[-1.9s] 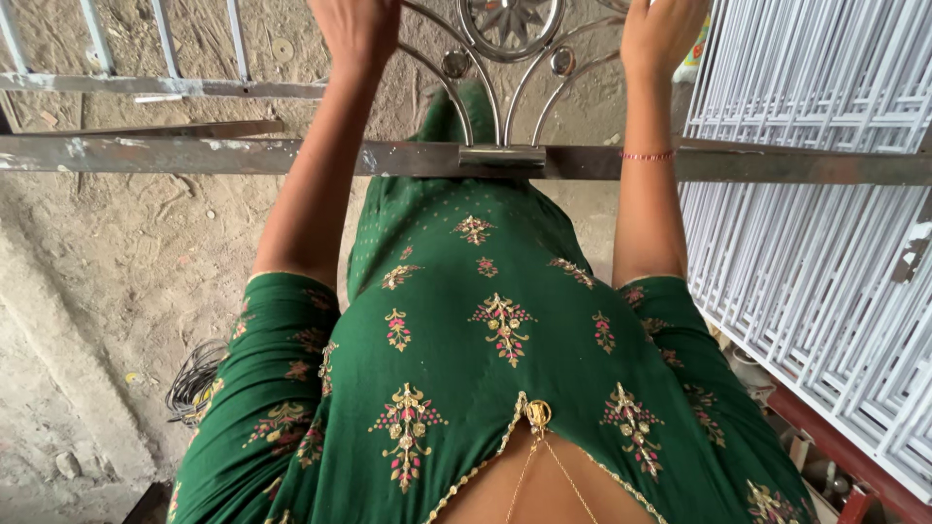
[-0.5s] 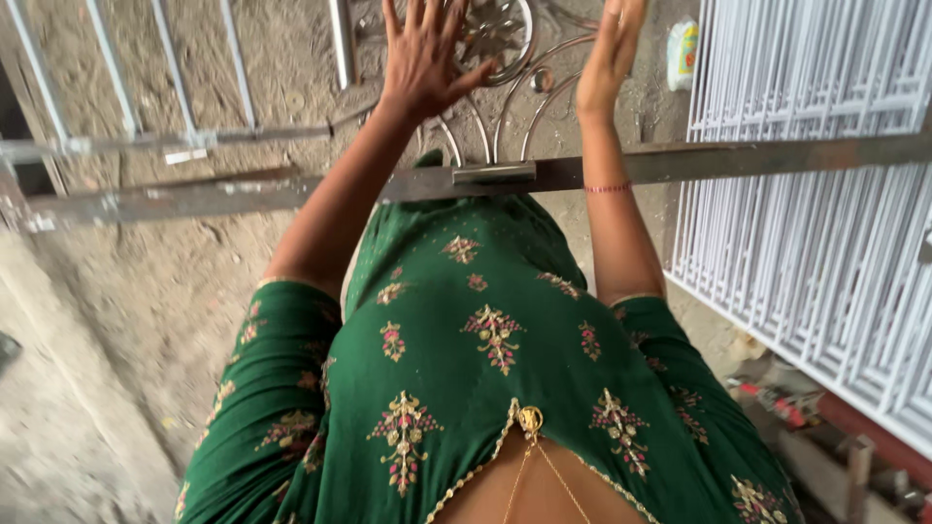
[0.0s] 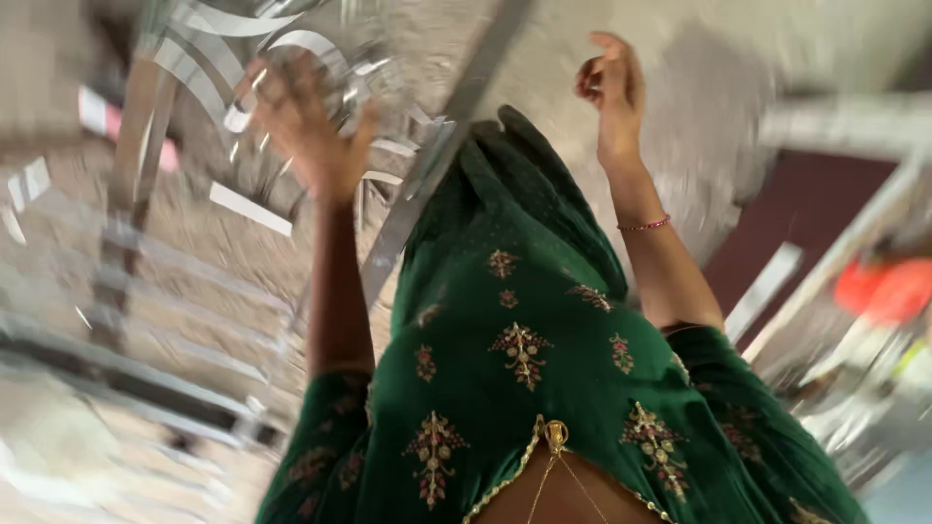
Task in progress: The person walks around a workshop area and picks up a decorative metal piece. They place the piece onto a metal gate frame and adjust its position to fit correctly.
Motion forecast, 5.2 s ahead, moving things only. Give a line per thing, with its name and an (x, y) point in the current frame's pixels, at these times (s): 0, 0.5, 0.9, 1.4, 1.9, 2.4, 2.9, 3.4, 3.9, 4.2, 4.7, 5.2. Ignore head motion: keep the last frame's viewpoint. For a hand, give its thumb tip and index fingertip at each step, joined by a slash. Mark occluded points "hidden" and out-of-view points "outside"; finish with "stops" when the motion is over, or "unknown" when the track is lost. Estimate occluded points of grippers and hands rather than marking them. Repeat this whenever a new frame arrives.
round container with orange lid: hidden hidden (873, 301) (873, 301) (873, 301) (873, 301) (873, 301) (873, 301) (873, 301) (881, 298) (838, 339) (843, 340)
steel wrench: hidden hidden hidden (803, 481) (799, 467) (827, 492) stops
left hand: (378, 101)/(295, 57) (349, 68)/(298, 21) (645, 111)/(646, 97) (807, 248)/(813, 244) (796, 244)/(784, 243) (782, 266)/(774, 265) (743, 265)/(730, 265) (755, 265)/(743, 265) (728, 267)/(717, 268) (694, 264)/(682, 265) (689, 256)/(675, 260) (668, 260)/(656, 266)
right hand: (613, 61)/(594, 49) (688, 248)/(694, 238) (746, 299)/(751, 293) (737, 438)/(748, 450) (734, 435)/(747, 447) (769, 356)/(779, 355) (771, 347)/(775, 344) (757, 344)/(760, 339) (822, 316)/(863, 319) (831, 271)/(914, 293) (789, 320)/(859, 324) (860, 315)/(865, 304)

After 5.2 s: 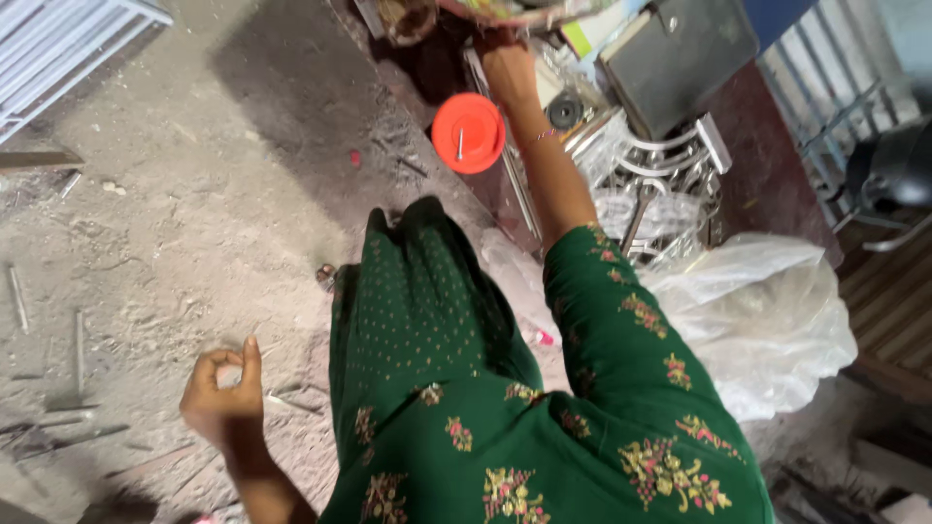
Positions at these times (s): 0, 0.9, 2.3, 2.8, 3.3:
L-shaped metal rod: hidden (337, 135) outside outside outside
left hand: (249, 343)/(242, 366) (212, 331)/(189, 322) outside outside outside
right hand: (490, 49)/(483, 35) (343, 130)/(322, 107) outside outside outside

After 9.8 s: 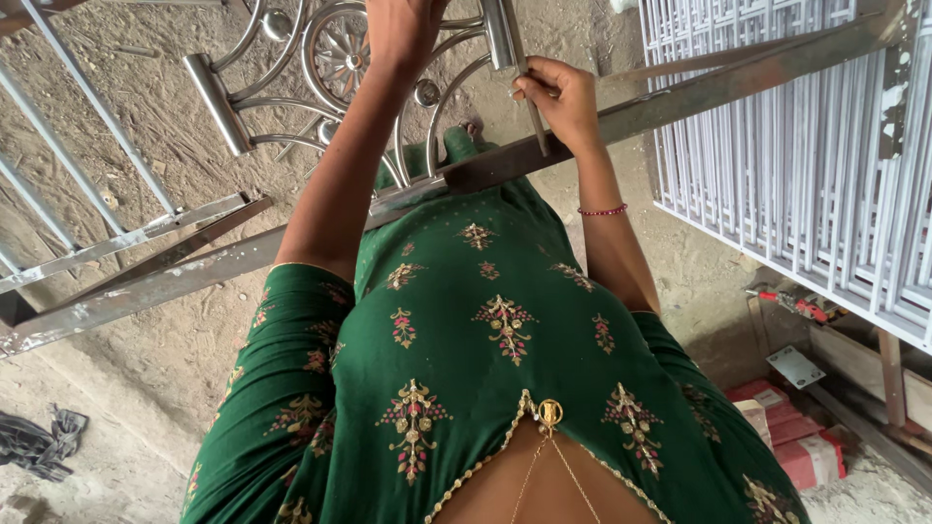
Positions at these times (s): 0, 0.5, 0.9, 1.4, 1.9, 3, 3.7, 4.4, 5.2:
L-shaped metal rod: (523, 61) (521, 67) (558, 40) (538, 86) outside outside outside outside outside
right hand: (519, 77)/(516, 60) (518, 79)/(516, 62) (562, 32)/(573, 5) (536, 35)/(536, 40) (540, 23)/outside outside outside (507, 20)/outside (502, 26)/(497, 5)

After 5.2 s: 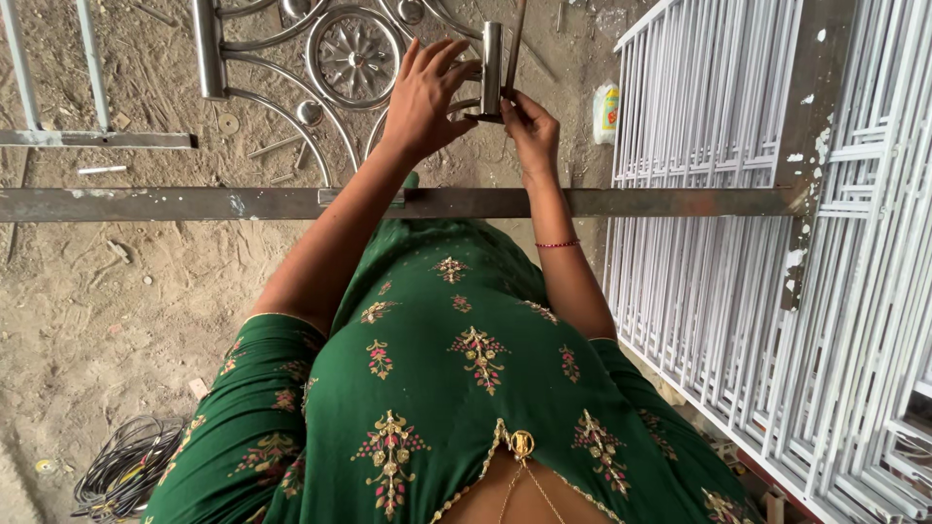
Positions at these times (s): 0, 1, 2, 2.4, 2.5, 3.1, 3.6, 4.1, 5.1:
L-shaped metal rod: (514, 51) (503, 54) (503, 54) (502, 56) (502, 57) (501, 58) (496, 54) (493, 53) (556, 40)
left hand: (475, 122)/(476, 60) (484, 129)/(485, 70) (481, 130)/(486, 75) (477, 127)/(485, 72) (476, 127)/(485, 72) (483, 125)/(483, 78) (484, 114)/(489, 104) (487, 121)/(491, 107) (487, 83)/(481, 51)
right hand: (501, 98)/(501, 82) (503, 92)/(494, 79) (502, 105)/(496, 89) (499, 101)/(492, 84) (500, 100)/(493, 84) (501, 108)/(495, 98) (510, 79)/(483, 97) (503, 89)/(485, 108) (539, 89)/(528, 88)

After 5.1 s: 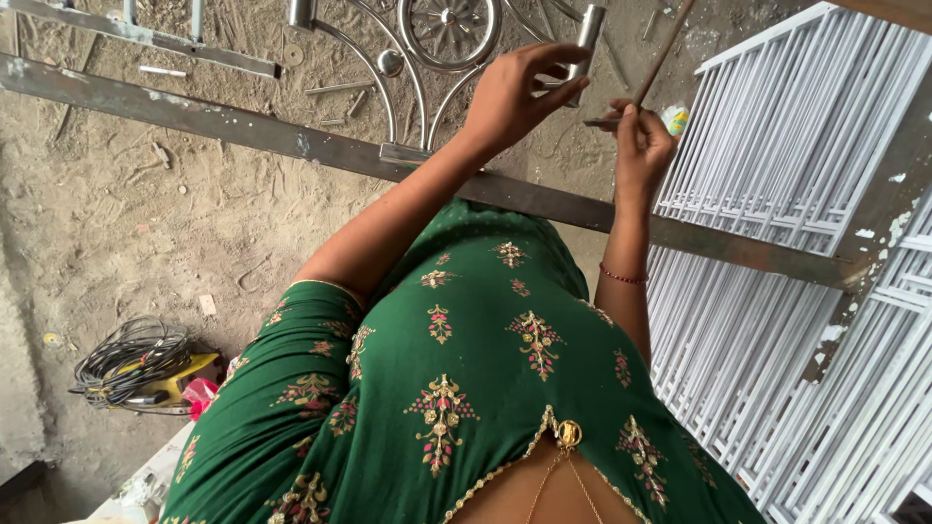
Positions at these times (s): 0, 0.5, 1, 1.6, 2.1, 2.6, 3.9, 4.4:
L-shaped metal rod: (658, 61) (512, 67) (323, 11) (322, 9) (337, 8) outside stops
left hand: (582, 87)/(585, 54) (513, 39)/(479, 2) (338, 12)/outside outside outside outside outside outside
right hand: (626, 106)/(614, 102) (511, 101)/(521, 86) (389, 99)/(387, 74) (340, 80)/(342, 67) (369, 71)/(370, 59) (377, 68)/(387, 75) (381, 70)/(401, 79) (382, 68)/(401, 75)

